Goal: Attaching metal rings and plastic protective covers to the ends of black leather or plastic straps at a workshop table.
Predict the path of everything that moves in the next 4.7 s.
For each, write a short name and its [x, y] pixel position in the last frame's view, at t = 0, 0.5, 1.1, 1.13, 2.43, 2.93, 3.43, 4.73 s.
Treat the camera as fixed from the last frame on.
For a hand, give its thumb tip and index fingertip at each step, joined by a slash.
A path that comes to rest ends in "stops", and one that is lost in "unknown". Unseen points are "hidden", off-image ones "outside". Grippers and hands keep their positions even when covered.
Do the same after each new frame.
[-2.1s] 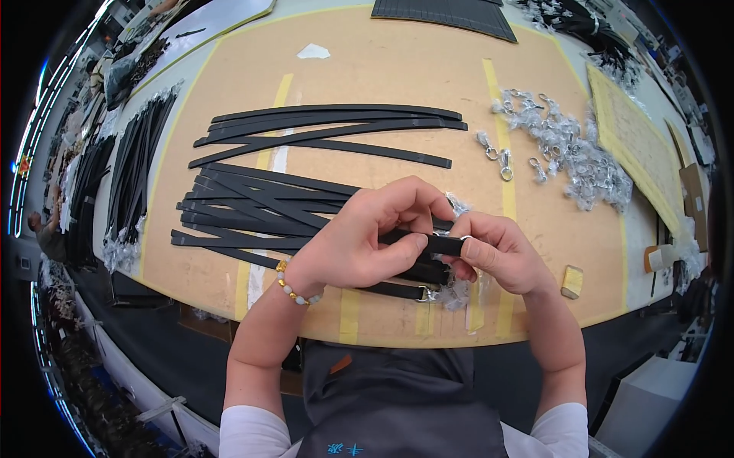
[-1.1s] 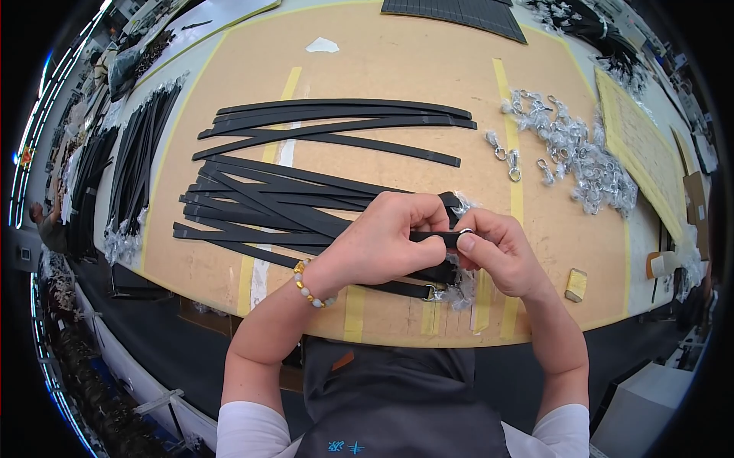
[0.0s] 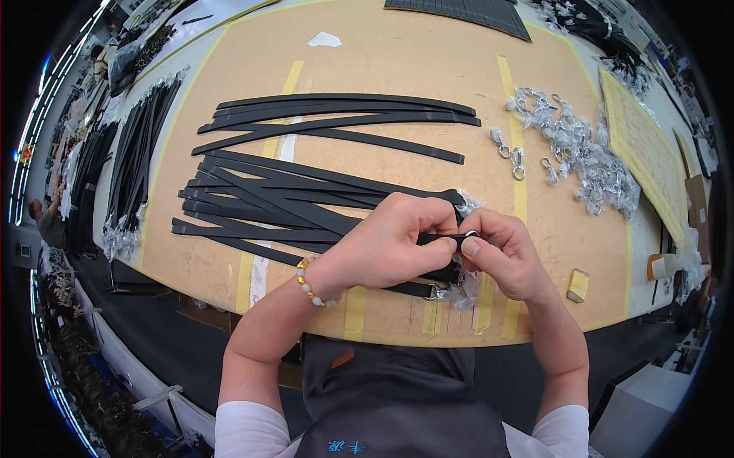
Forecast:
left hand: [449, 248]/[439, 251] [438, 249]/[439, 253] [439, 251]/[438, 253] [439, 251]/[438, 253] [439, 242]/[433, 246] [440, 258]/[436, 253] [439, 252]/[434, 252] [433, 247]/[432, 249]

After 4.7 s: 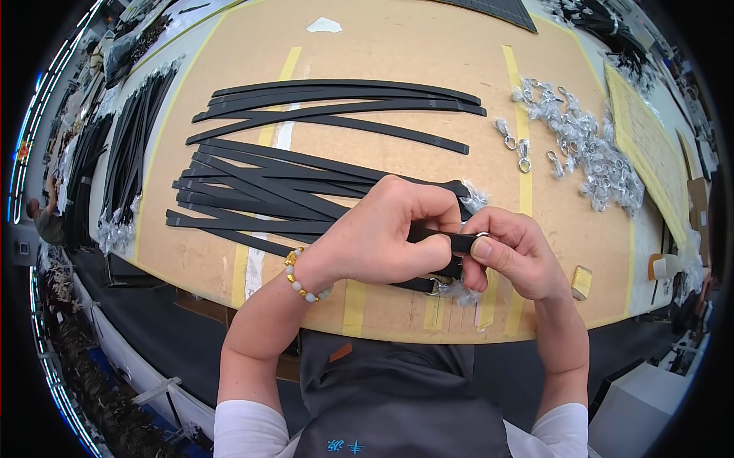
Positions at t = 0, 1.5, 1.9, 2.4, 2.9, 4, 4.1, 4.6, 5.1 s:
black strap: [322, 207] [332, 218] [382, 288] [388, 300] [395, 301] [398, 298] [396, 298] [397, 295] [384, 259]
metal ring clasp in plastic wrap: [484, 238] [515, 243] [529, 264] [541, 281] [539, 279] [542, 283] [541, 283] [542, 277] [531, 271]
left hand: [438, 242]/[436, 243] [475, 261]/[485, 237] [481, 297]/[507, 277] [478, 304]/[508, 277] [479, 298]/[513, 276] [480, 300]/[512, 280] [479, 300]/[512, 281] [477, 296]/[513, 282] [344, 277]/[357, 249]
right hand: [478, 241]/[461, 247] [506, 243]/[507, 252] [538, 268]/[536, 267] [534, 277]/[537, 268] [534, 279]/[535, 269] [534, 280]/[534, 268] [534, 280]/[534, 268] [536, 278]/[537, 262] [525, 271]/[522, 258]

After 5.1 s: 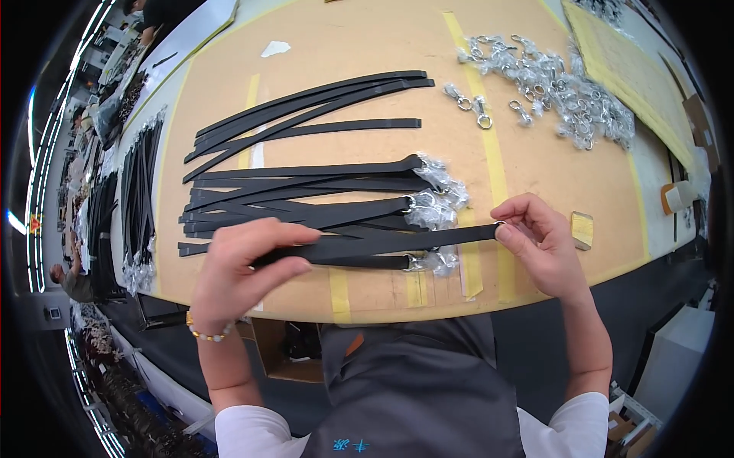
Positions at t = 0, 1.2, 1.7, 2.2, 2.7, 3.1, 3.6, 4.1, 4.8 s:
black strap: [361, 245] [297, 212] hidden hidden hidden hidden hidden hidden hidden
black strap: [303, 131] [294, 131] [287, 161] [291, 175] [291, 174] [289, 187] [288, 193] stops
metal ring clasp in plastic wrap: [482, 112] [485, 107] [464, 112] [429, 138] [411, 167] [426, 191] [421, 187] stops
left hand: [306, 265]/[310, 237] [374, 135]/[373, 117] [375, 142]/[377, 120] [381, 160]/[378, 137] [390, 181]/[388, 160] [398, 203]/[400, 186] [396, 203]/[391, 178] [396, 202]/[392, 182] [397, 200]/[398, 179]
right hand: [500, 229]/[495, 216] [480, 112]/[487, 100] [473, 111]/[464, 97] [432, 158]/[441, 144] [430, 168]/[423, 142] [416, 195]/[410, 184] [411, 185]/[416, 190] stops

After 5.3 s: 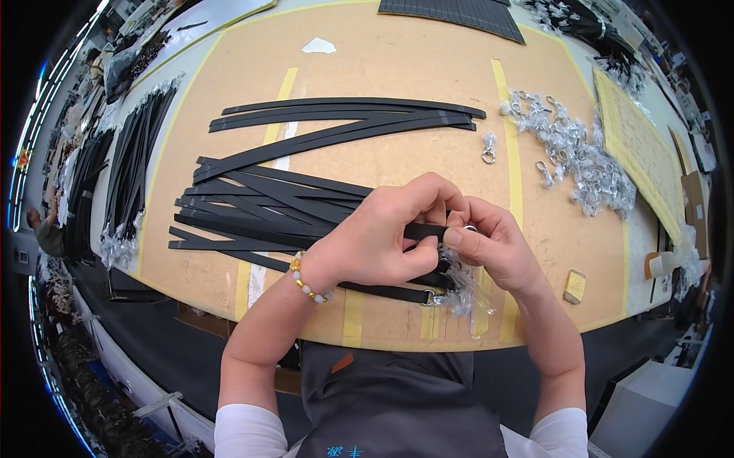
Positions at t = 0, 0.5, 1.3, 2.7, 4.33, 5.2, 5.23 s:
black strap: [321, 210] [320, 208] [313, 186] hidden hidden hidden hidden
black strap: [328, 139] [328, 139] [328, 139] [326, 188] [327, 206] stops
metal ring clasp in plastic wrap: [489, 149] [489, 149] [489, 175] [489, 203] [475, 228] stops
left hand: [425, 243]/[454, 210] [429, 237]/[453, 214] [423, 158]/[420, 151] [449, 214]/[448, 192] [449, 241]/[451, 216] stops
right hand: [451, 229]/[450, 232] [445, 238]/[449, 245] [498, 179]/[488, 168] [498, 195]/[489, 190] [465, 233]/[465, 236] stops

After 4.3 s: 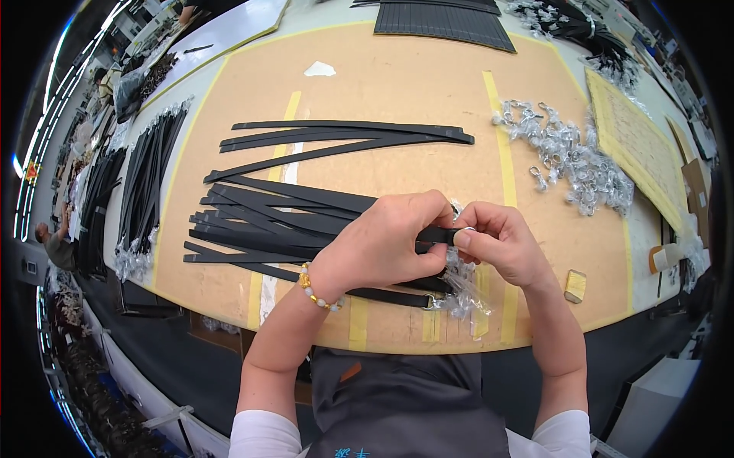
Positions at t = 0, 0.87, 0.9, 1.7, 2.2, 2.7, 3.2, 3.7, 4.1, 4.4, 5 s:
black strap: [330, 219] [328, 220] [328, 220] [330, 222] [331, 225] [330, 225] [331, 230] [324, 233] [329, 222] [318, 220] hidden
metal ring clasp in plastic wrap: [539, 179] [539, 179] [539, 179] [539, 179] [539, 179] [539, 179] [539, 179] [539, 179] [539, 179] [539, 170] [492, 176]
left hand: [442, 246]/[443, 222] [441, 243]/[441, 226] [441, 243]/[441, 226] [443, 246]/[444, 227] [440, 247]/[445, 230] [442, 246]/[452, 229] [429, 243]/[451, 227] [422, 237]/[442, 220] [434, 236]/[447, 224] [417, 216]/[419, 210] [448, 142]/[445, 128]
right hand: [456, 237]/[458, 240] [455, 234]/[459, 241] [455, 235]/[458, 241] [453, 234]/[460, 238] [459, 236]/[455, 243] [454, 237]/[447, 242] [444, 244]/[443, 247] [460, 241]/[452, 256] [445, 241]/[438, 243] [534, 163]/[541, 160] [497, 182]/[499, 175]

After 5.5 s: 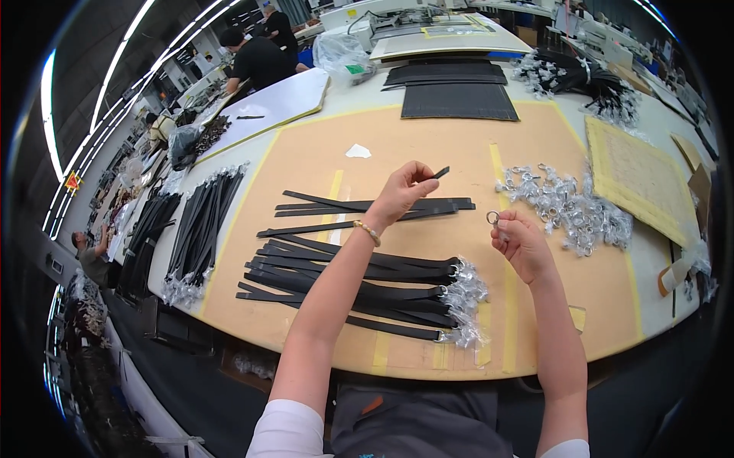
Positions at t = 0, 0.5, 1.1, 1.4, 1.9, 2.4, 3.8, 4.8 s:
black strap: [365, 206] [358, 261] [360, 266] [361, 268] [362, 267] [364, 261] [359, 267] [357, 266]
metal ring clasp in plastic wrap: [497, 224] [484, 241] [470, 253] [456, 267] [456, 273] stops
left hand: [436, 181]/[434, 176] [456, 252]/[455, 236] [446, 267]/[444, 253] [451, 277]/[448, 260] [446, 283]/[447, 267] [446, 286]/[449, 272] [445, 288]/[445, 274] [441, 291]/[444, 279]
right hand: [502, 221]/[502, 218] [486, 250]/[496, 249] [469, 267]/[486, 265] [461, 282]/[476, 269] [467, 275]/[465, 262] [474, 277]/[467, 269] [456, 279]/[461, 284] [452, 281]/[459, 287]

